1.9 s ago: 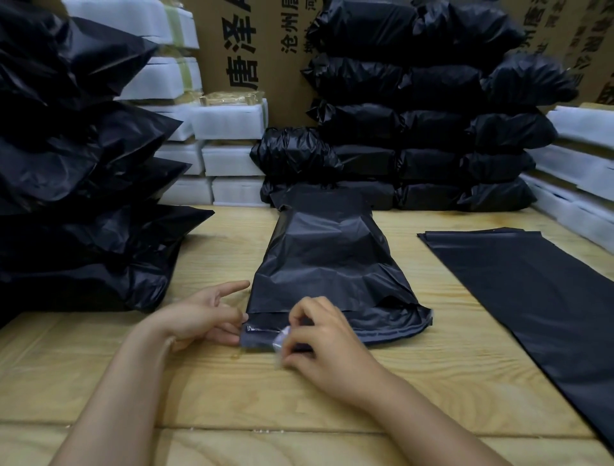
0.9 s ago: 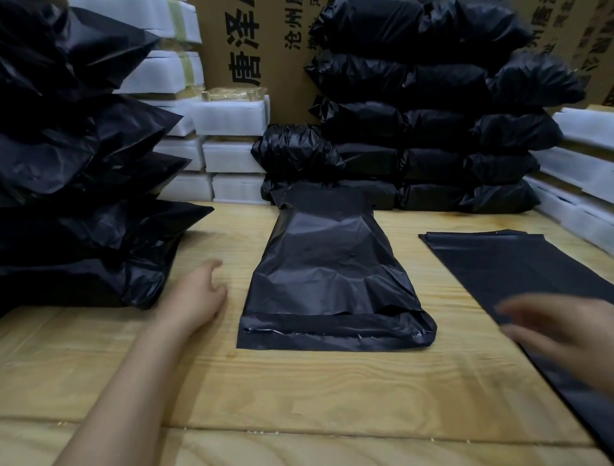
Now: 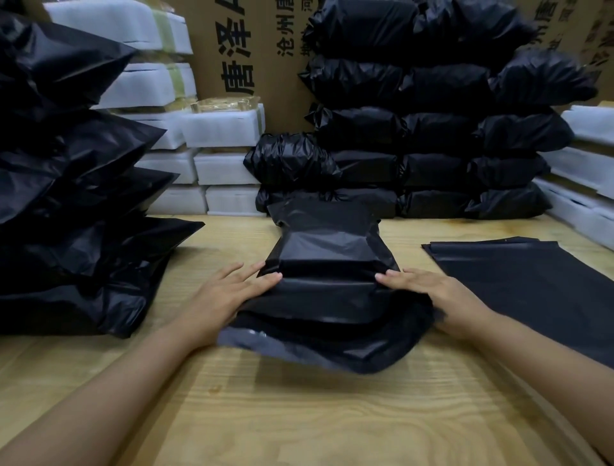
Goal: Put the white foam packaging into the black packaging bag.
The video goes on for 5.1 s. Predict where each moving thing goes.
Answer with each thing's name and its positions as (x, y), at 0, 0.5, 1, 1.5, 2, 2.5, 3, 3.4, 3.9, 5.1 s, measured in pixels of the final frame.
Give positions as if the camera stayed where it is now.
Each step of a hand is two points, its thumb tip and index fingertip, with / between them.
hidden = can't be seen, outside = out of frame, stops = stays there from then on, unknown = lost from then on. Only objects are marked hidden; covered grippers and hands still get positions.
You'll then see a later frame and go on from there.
black plastic mailer bag: (329, 274) (334, 259) (333, 273) (335, 269) (333, 267) (332, 266) (301, 264) (297, 225) (256, 73) (272, 116)
left hand: (249, 297)/(280, 274) (242, 249)/(250, 277) (251, 270)/(261, 291) (280, 233)/(266, 209) (333, 257)/(326, 235) (298, 261)/(287, 263) (266, 257)/(270, 249) (230, 255)/(248, 245) (264, 270)/(270, 257) (276, 279)/(286, 264)
right hand: (416, 295)/(381, 274) (421, 240)/(424, 274) (397, 280)/(387, 275) (383, 230)/(394, 207) (328, 271)/(337, 237) (354, 274)/(380, 249) (306, 328)/(335, 238) (306, 271)/(321, 216) (276, 125)/(296, 83) (272, 146)/(271, 97)

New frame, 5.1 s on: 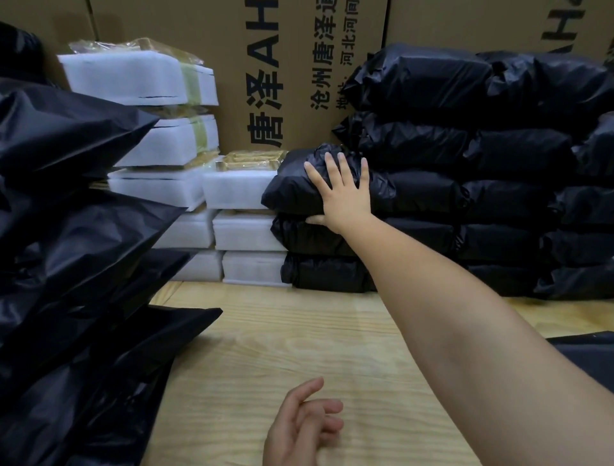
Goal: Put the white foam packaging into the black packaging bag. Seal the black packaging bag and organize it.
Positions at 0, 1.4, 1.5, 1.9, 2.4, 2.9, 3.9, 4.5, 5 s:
black plastic mailer bag: (590, 357) outside outside outside outside outside outside outside outside
left hand: (318, 409)/(333, 389) (320, 411)/(336, 395) (320, 410)/(334, 396) (320, 411)/(336, 394) (300, 401)/(318, 387) (339, 428)/(337, 416) outside (365, 428)/(351, 435) (368, 427)/(354, 433)
right hand: (306, 212)/(309, 159) outside outside (584, 448)/(598, 460) (346, 370)/(367, 344) (345, 334)/(356, 316) outside outside/(424, 440) outside

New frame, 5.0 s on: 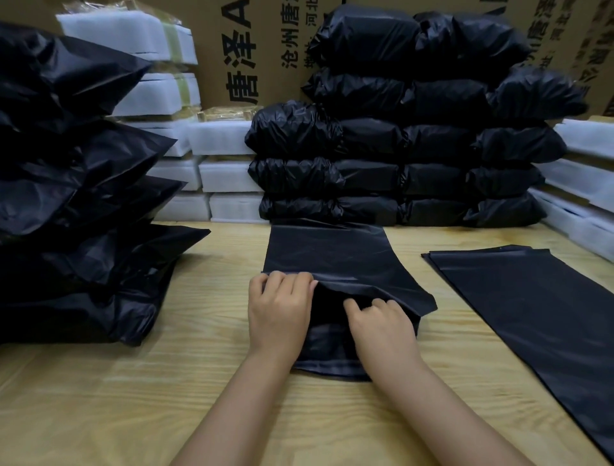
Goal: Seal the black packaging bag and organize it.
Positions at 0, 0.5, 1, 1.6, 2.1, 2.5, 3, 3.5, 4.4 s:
black plastic mailer bag: (338, 288) (337, 283) (333, 276) (328, 281) (331, 285) (354, 302) hidden hidden hidden
left hand: (309, 274)/(302, 284) (306, 320)/(312, 308) (280, 295)/(290, 272) (299, 287)/(297, 284) (323, 327)/(338, 310) (282, 296)/(284, 285) unknown
right hand: (375, 352)/(361, 322) (360, 310)/(357, 258) (364, 307)/(362, 240) (344, 275)/(340, 262) (338, 294)/(327, 285) (271, 301)/(268, 303) unknown

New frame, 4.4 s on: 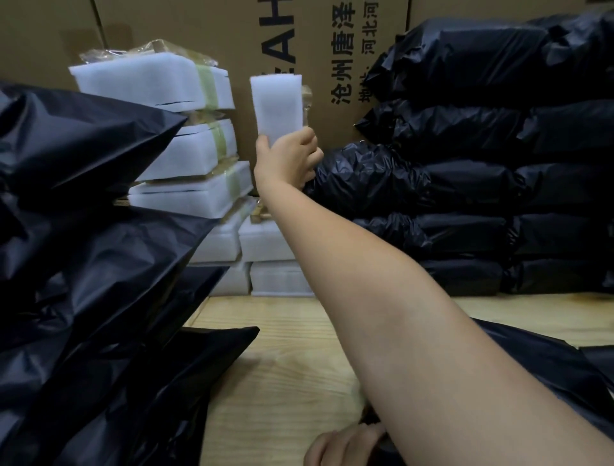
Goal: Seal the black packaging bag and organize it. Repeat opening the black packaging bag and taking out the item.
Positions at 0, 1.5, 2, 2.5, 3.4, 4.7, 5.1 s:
black plastic mailer bag: hidden (530, 413) hidden hidden (521, 401) (505, 392) (500, 402)

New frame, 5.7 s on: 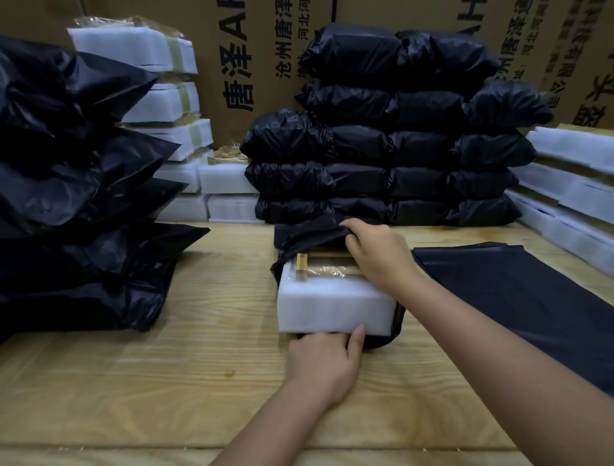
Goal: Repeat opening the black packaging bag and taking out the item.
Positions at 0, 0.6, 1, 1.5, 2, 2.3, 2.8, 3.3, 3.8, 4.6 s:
black plastic mailer bag: (324, 248) (326, 259) (327, 269) (340, 276) (337, 281) (333, 282) (343, 281) (340, 280) stops
white foam package with wooden frame: (336, 290) (332, 294) (326, 273) hidden hidden hidden hidden hidden hidden hidden
left hand: (359, 326)/(344, 342) (361, 350)/(344, 335) (385, 376)/(361, 336) (321, 301)/(318, 291) (338, 329)/(324, 324) (294, 236)/(301, 238) (346, 308)/(327, 274) (310, 284)/(312, 276) (299, 298)/(284, 292) (260, 336)/(259, 291)
right hand: (353, 228)/(342, 214) (334, 326)/(334, 329) (315, 290)/(316, 280) (362, 300)/(369, 287) (372, 326)/(373, 331) (352, 262)/(360, 262) (345, 308)/(346, 275) (346, 294)/(354, 290) (360, 301)/(369, 281) (260, 335)/(259, 327)

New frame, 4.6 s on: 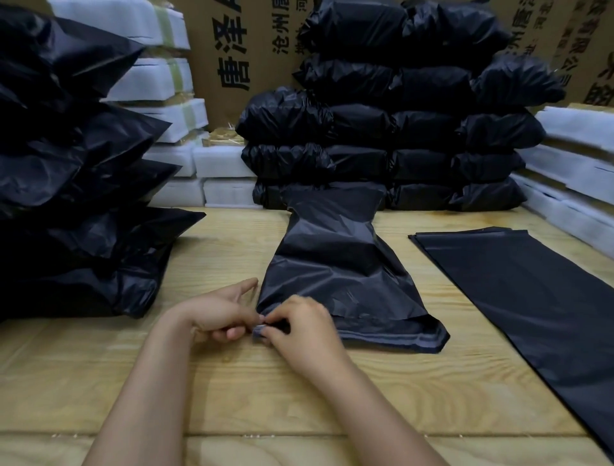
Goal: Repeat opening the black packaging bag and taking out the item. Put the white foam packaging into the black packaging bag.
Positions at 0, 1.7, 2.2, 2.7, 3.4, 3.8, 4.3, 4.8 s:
black plastic mailer bag: (338, 267) (335, 265) (331, 256) (335, 254) (340, 230) (332, 238) (333, 233) (330, 232)
left hand: (257, 322)/(256, 276) (256, 307)/(264, 261) (252, 286)/(261, 253) (273, 282)/(282, 237) (263, 209)/(275, 224) (270, 234)/(278, 244) (274, 216)/(274, 214) (324, 228)/(309, 203)
right hand: (257, 321)/(256, 313) (465, 312)/(443, 258) (421, 296)/(383, 275) (423, 290)/(395, 268) (409, 208)/(397, 216) (386, 228)/(383, 237) (409, 218)/(416, 213) (327, 227)/(340, 206)

